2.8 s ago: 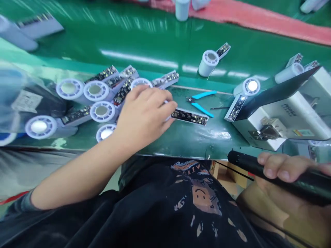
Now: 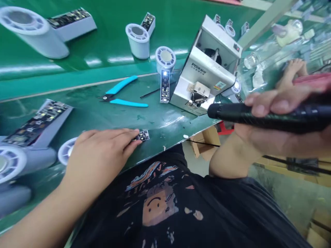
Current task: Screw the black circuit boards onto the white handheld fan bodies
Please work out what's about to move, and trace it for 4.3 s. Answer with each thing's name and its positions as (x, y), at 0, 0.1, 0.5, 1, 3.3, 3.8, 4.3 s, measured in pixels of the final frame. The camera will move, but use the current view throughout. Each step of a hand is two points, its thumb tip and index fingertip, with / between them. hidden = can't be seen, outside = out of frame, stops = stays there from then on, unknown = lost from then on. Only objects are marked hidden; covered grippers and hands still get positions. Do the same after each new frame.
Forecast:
black electric screwdriver: hidden (275, 104) (252, 84) (258, 80) hidden hidden (260, 92)

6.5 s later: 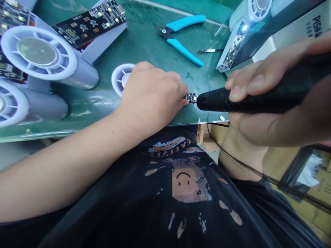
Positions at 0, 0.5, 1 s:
white handheld fan body: (149, 90) (150, 87) (162, 89)
left hand: (186, 100)/(178, 95) (183, 101)/(179, 94) (163, 120)/(173, 112)

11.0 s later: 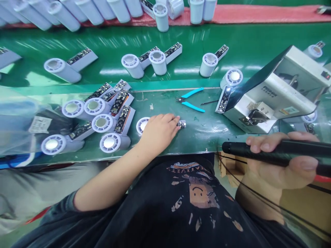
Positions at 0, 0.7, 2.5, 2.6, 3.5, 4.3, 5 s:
black electric screwdriver: (279, 152) (280, 148) (274, 150) (275, 152) (234, 140) stops
white handheld fan body: (157, 126) (171, 133) (168, 125) (167, 126) (160, 136) (161, 135) (162, 133)
black circuit board: (176, 124) (190, 133) (182, 128) (182, 128) (176, 133) (173, 136) (174, 130)
left hand: (177, 125)/(178, 117) (191, 136)/(194, 128) (178, 141)/(188, 132) (172, 129)/(175, 123) (164, 138)/(167, 132) (163, 138)/(164, 108) (164, 136)/(166, 111)
right hand: (313, 162)/(296, 135) outside/(320, 135) outside/(320, 136) outside/(317, 136) (232, 198)/(241, 157) (167, 137)/(166, 132) (162, 138)/(171, 130)

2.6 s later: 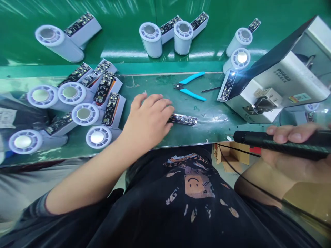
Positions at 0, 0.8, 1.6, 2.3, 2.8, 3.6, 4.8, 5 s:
black electric screwdriver: (287, 145) (255, 134) stops
white handheld fan body: (165, 118) (158, 129) (160, 128) (161, 125) stops
black circuit board: (183, 120) (176, 125) (173, 128) (174, 122) (174, 121) (184, 122) (182, 131) (183, 131)
left hand: (171, 121)/(175, 114) (162, 131)/(166, 123) (162, 131)/(162, 97) (163, 129)/(165, 100) (172, 124)/(166, 119) (163, 125)/(168, 122) (164, 128)/(171, 125) (168, 129)/(174, 124)
right hand: outside (250, 199)/(262, 154) (166, 129)/(165, 124) (162, 131)/(170, 122) (167, 124)/(166, 118) (176, 125)/(173, 118) (177, 132)/(177, 130) (177, 132)/(177, 131)

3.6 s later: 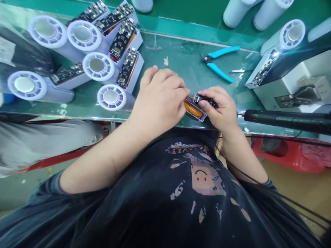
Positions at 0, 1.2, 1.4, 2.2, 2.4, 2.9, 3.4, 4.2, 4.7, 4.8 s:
white handheld fan body: (181, 101) (179, 98) (180, 99) (176, 100) (174, 97) (178, 97) (167, 92) (158, 90) stops
black circuit board: (207, 101) (204, 110) (205, 110) (200, 111) (196, 109) (192, 96) (185, 91) (174, 93) stops
left hand: (186, 99)/(188, 98) (185, 103)/(191, 102) (189, 105)/(195, 101) (178, 97)/(178, 99) (176, 108)/(175, 106) (171, 98)/(174, 92) (166, 108)/(171, 104) (156, 109)/(158, 103) (158, 108)/(161, 97) (156, 105)/(161, 99)
right hand: (198, 102)/(195, 95) (198, 110)/(197, 109) (197, 111)/(197, 109) (194, 108)/(192, 108) (191, 109)/(186, 111) (182, 97)/(180, 94) (175, 93)/(181, 87) (160, 92)/(166, 87) (164, 83)/(166, 84) (164, 82)/(166, 83)

